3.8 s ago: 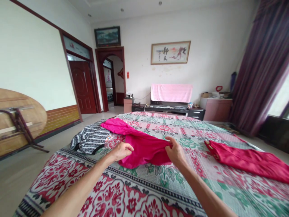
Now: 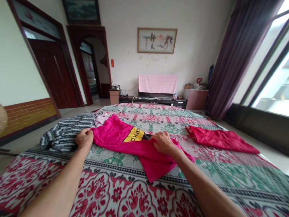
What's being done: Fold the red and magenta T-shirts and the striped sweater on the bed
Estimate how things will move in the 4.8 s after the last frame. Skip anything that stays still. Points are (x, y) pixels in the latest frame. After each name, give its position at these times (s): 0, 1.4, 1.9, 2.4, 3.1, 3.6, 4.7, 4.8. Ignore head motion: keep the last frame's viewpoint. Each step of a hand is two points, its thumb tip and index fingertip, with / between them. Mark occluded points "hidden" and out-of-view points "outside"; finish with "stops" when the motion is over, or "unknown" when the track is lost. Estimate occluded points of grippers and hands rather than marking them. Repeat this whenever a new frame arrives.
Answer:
magenta T-shirt: (133, 143) (142, 122) (138, 95) (141, 81) (140, 81) (137, 128) (136, 140) (136, 140)
left hand: (90, 132)/(90, 130) (90, 107)/(91, 103) (63, 54)/(64, 45) outside (84, 59)/(85, 53) (91, 134)/(94, 132) (99, 136)/(96, 140) (103, 136)/(102, 140)
right hand: (155, 143)/(151, 142) (179, 103)/(175, 103) (215, 54)/(206, 54) unknown

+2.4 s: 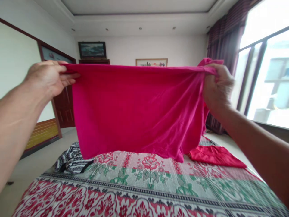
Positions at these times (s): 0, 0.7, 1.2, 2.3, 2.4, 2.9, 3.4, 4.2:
magenta T-shirt: (140, 110) (139, 110) (138, 147) (138, 159) stops
left hand: (70, 72)/(68, 66) (100, 97)/(100, 93) (99, 154)/(101, 153) (105, 156)/(102, 161) (108, 156)/(107, 160) (110, 160)/(110, 160) stops

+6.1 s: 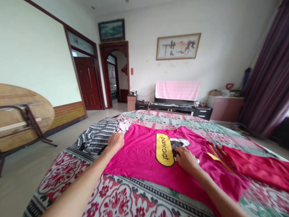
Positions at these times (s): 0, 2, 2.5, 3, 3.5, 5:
pale pink garment: (123, 126) hidden (113, 124) stops
right hand: (178, 155)/(174, 151) (178, 155)/(175, 151) (179, 155)/(175, 152) (231, 184)/(226, 186) unknown

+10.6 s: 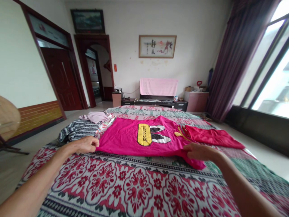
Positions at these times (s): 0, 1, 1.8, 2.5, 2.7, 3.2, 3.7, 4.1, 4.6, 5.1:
right hand: (191, 157)/(190, 158) (178, 132)/(175, 134) (180, 132)/(176, 128) unknown

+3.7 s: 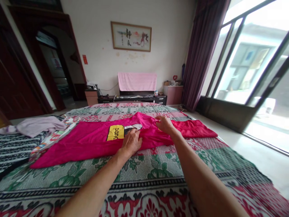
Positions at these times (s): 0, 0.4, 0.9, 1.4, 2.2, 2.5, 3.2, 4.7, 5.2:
left hand: (141, 137)/(142, 134) (149, 140)/(149, 140) (154, 147)/(153, 150) (142, 127)/(142, 130) (140, 128)/(138, 133) (140, 130)/(134, 137) (138, 129)/(139, 127) (123, 136)/(121, 132) (63, 147)/(69, 141)
right hand: (159, 123)/(155, 119) (168, 135)/(167, 133) (171, 133)/(167, 132) (169, 137)/(167, 136) (170, 135)/(168, 134) (158, 126)/(158, 128) (158, 124)/(154, 120) (154, 129)/(150, 130) (150, 129)/(146, 127)

